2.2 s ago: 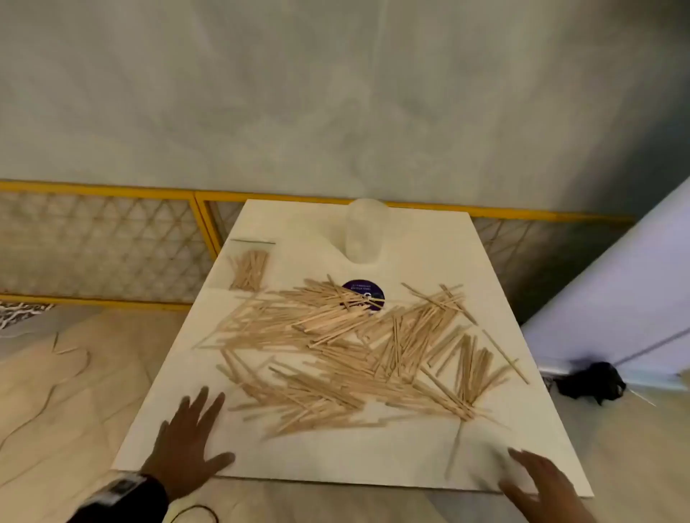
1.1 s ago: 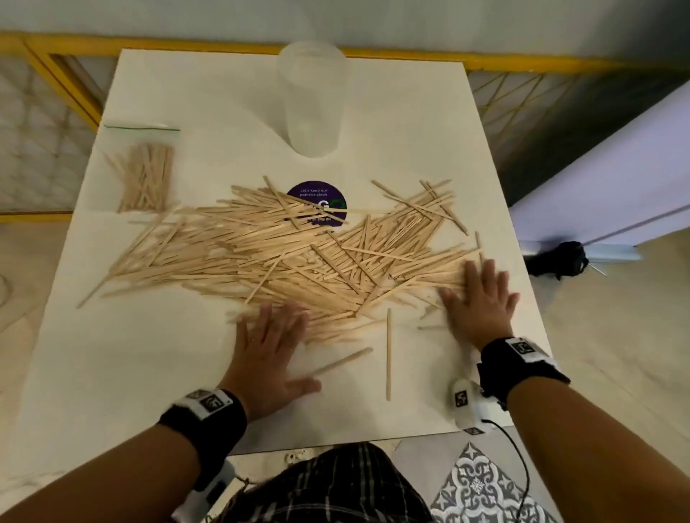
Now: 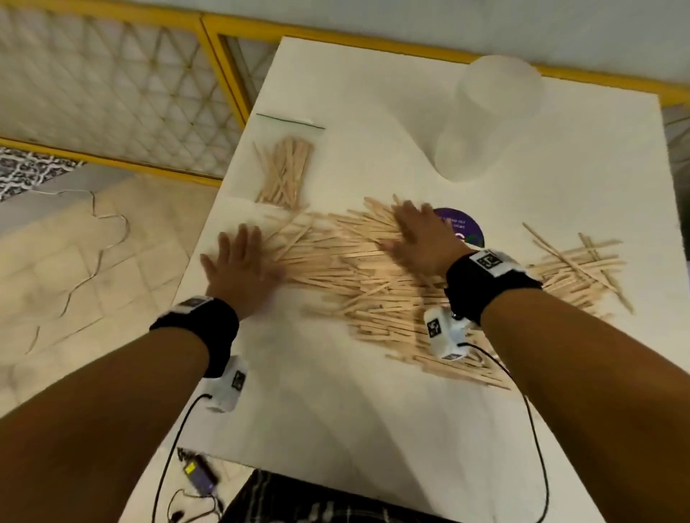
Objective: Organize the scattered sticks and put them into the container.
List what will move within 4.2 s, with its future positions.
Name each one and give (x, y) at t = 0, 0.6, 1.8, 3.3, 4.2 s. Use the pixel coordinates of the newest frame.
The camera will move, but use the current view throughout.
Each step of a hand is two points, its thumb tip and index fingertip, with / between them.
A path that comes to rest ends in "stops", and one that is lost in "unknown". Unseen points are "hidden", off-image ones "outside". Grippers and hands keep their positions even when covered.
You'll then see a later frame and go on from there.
pile of wooden sticks: (388, 275) (380, 292) (460, 326) stops
bundle of wooden sticks: hidden hidden (470, 210) (565, 166) (596, 29)
left hand: (282, 264)/(254, 229) (329, 278)/(330, 235) (476, 204)/(476, 197) (529, 244)/(510, 260) (359, 211)/(348, 209)
right hand: (382, 242)/(396, 208) (387, 276)/(395, 252) (455, 239)/(440, 225) (531, 159)/(530, 171) (552, 30)/(557, 36)

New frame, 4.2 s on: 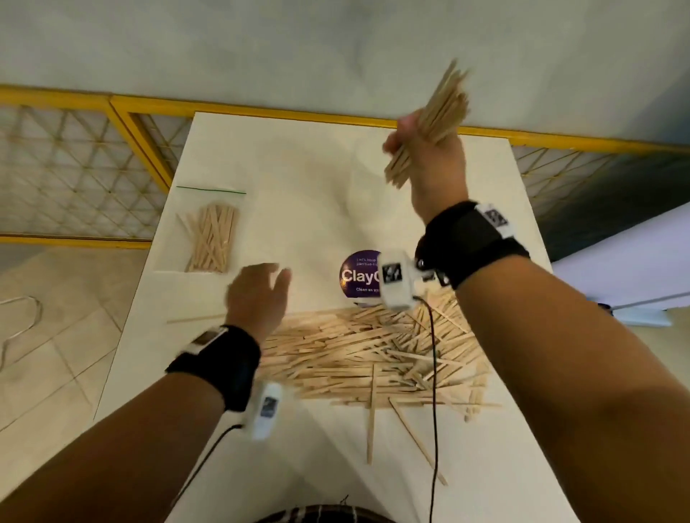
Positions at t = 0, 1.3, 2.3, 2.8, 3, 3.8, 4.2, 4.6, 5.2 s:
pile of wooden sticks: (372, 354) (407, 392) (452, 377) stops
bundle of wooden sticks: (429, 124) hidden (384, 189) hidden hidden hidden hidden hidden hidden
bundle of wooden sticks: hidden hidden (397, 265) (378, 253) (382, 258) (366, 250) (350, 243) (349, 250) (479, 142)
left hand: (285, 269)/(276, 266) (330, 406)/(312, 330) (272, 312)/(262, 319) (371, 300)/(365, 294) (371, 309)/(374, 287) (380, 276)/(367, 260) (380, 251)/(349, 212) (365, 206)/(351, 184) (320, 271)/(365, 289)
right hand: (401, 126)/(405, 129) (400, 415)/(424, 351) (421, 301)/(424, 303) (370, 280)/(365, 300) (359, 284)/(356, 283) (352, 297)/(346, 296) (335, 292)/(349, 300) (326, 286)/(348, 298) (418, 155)/(436, 166)

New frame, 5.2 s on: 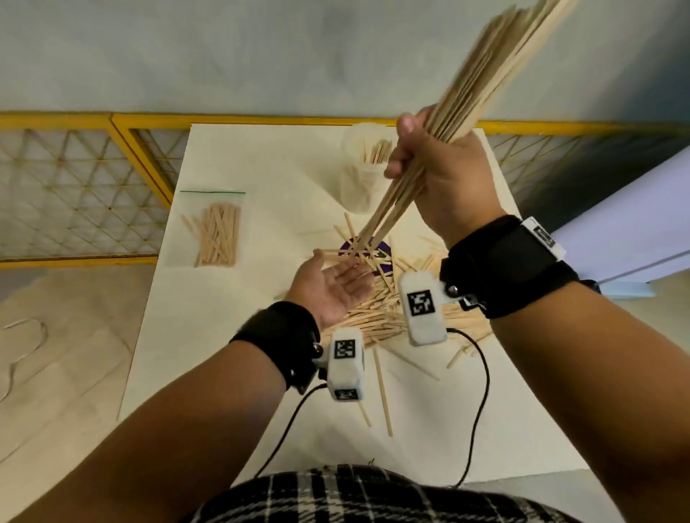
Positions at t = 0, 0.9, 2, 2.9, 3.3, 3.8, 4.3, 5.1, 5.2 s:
pile of wooden sticks: (388, 307) (388, 307) (391, 298) (364, 319) (353, 316) (369, 315) stops
bundle of wooden sticks: (447, 119) (378, 187) (369, 165) hidden hidden hidden hidden hidden hidden
left hand: (320, 249)/(362, 262) (340, 250)/(357, 263) (372, 268)/(362, 239) (321, 322)/(311, 297) (301, 308)/(294, 292) (275, 293)/(272, 292) (347, 279)/(344, 283) (389, 249)/(376, 224) (387, 248)/(377, 228)
right hand: (396, 126)/(411, 134) (353, 177)/(357, 179) (433, 237)/(437, 228) (397, 304)/(389, 281) (395, 288)/(358, 248) (407, 277)/(405, 277) (369, 273)/(373, 284) (359, 265)/(352, 262) (359, 269)/(350, 261)

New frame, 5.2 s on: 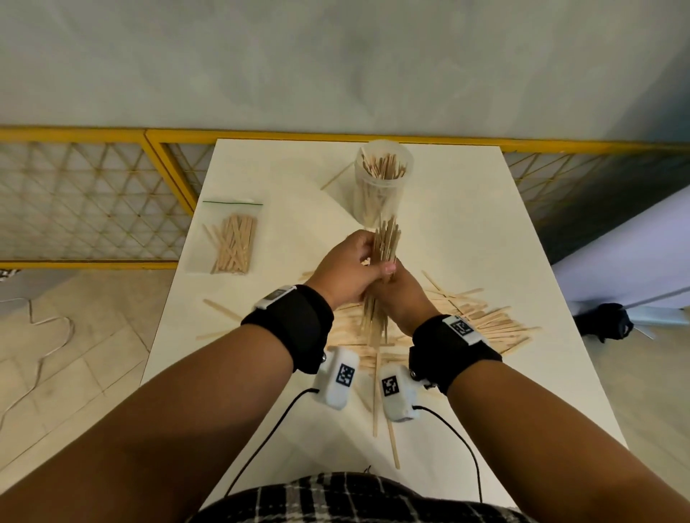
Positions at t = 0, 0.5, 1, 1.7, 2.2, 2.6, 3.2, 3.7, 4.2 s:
pile of wooden sticks: (372, 329) (372, 329) (372, 329) (372, 329) (372, 329) (372, 329) (371, 322) (388, 329) (371, 324)
bundle of wooden sticks: (381, 275) (359, 260) (408, 187) (388, 237) (448, 109) (388, 176) (388, 176) hidden hidden
left hand: (394, 262)/(386, 242) (395, 191)/(391, 180) (344, 234)/(385, 241) (363, 247)/(387, 254) (339, 193)/(331, 177) (344, 210)/(336, 192) (336, 290)/(329, 294) (253, 404)/(257, 317) (327, 375)/(306, 308)
right hand: (367, 282)/(357, 273) (340, 281)/(352, 279) (363, 181)/(375, 168) (353, 216)/(359, 217) (423, 83)/(427, 87) (386, 134)/(400, 127) (347, 261)/(352, 256) (411, 433)/(369, 349) (347, 348)/(346, 289)

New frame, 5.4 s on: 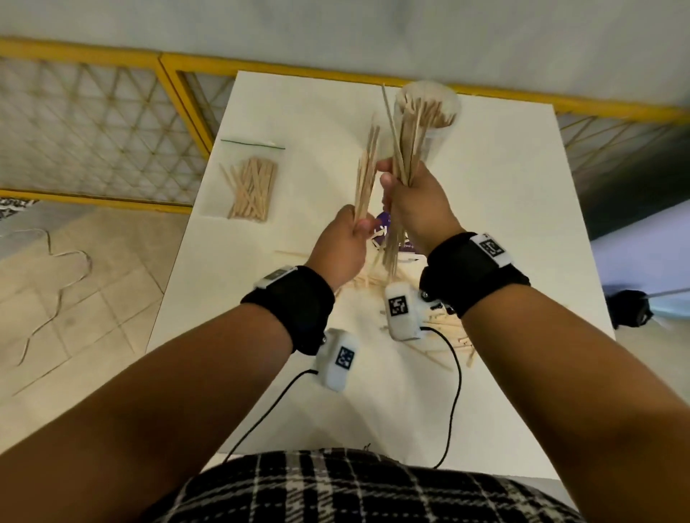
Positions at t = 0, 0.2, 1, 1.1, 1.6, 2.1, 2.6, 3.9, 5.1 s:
pile of wooden sticks: (415, 307) (415, 307) (415, 307) (415, 307) (415, 307) (415, 307) (415, 307) (415, 307) (466, 295)
bundle of wooden sticks: (403, 178) (417, 162) (416, 172) (414, 175) (404, 184) (449, 142) (424, 168) (413, 134) (413, 134)
left hand: (364, 220)/(371, 226) (399, 196)/(400, 199) (406, 212)/(410, 222) (385, 199)/(388, 207) (405, 140)/(360, 78) (431, 213)/(429, 209) (396, 200)/(424, 196) (366, 285)/(340, 250) (398, 294)/(386, 252)
right hand: (384, 176)/(379, 171) (408, 150)/(402, 148) (391, 164)/(402, 176) (388, 170)/(399, 181) (380, 167)/(390, 181) (418, 128)/(422, 133) (398, 151)/(411, 139) (412, 84)/(417, 76) (464, 378)/(472, 301)

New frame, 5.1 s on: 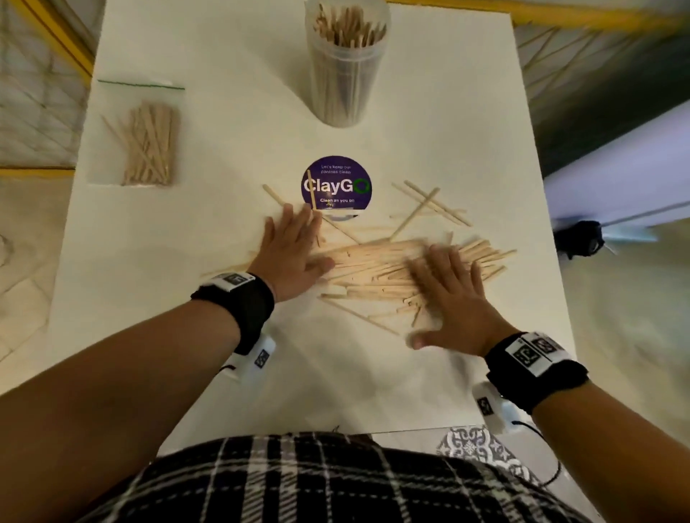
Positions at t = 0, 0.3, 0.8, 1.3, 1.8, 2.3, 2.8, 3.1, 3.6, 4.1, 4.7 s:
pile of wooden sticks: (388, 264) (374, 263) (363, 258) (360, 255) stops
bundle of wooden sticks: hidden hidden hidden (355, 246) (379, 213) (392, 181) (374, 170) (383, 142) (338, 170) (324, 147) (332, 24)
left hand: (333, 259)/(318, 213) (358, 313)/(344, 239) (345, 274)/(339, 241) (314, 264)/(315, 243) (299, 234)/(293, 230) (363, 222)/(354, 217) (360, 219)/(354, 198) (338, 185)/(350, 201) (316, 194)/(345, 193) (300, 174)/(326, 186) (287, 216)/(278, 196)
right hand: (406, 342)/(414, 260) (356, 303)/(379, 245) (398, 287)/(391, 250) (386, 251)/(380, 236) (427, 222)/(429, 222) (374, 183)/(357, 185) (365, 164)/(343, 170) (350, 145)/(352, 151) (302, 158)/(311, 147) (294, 119)/(296, 129) outside

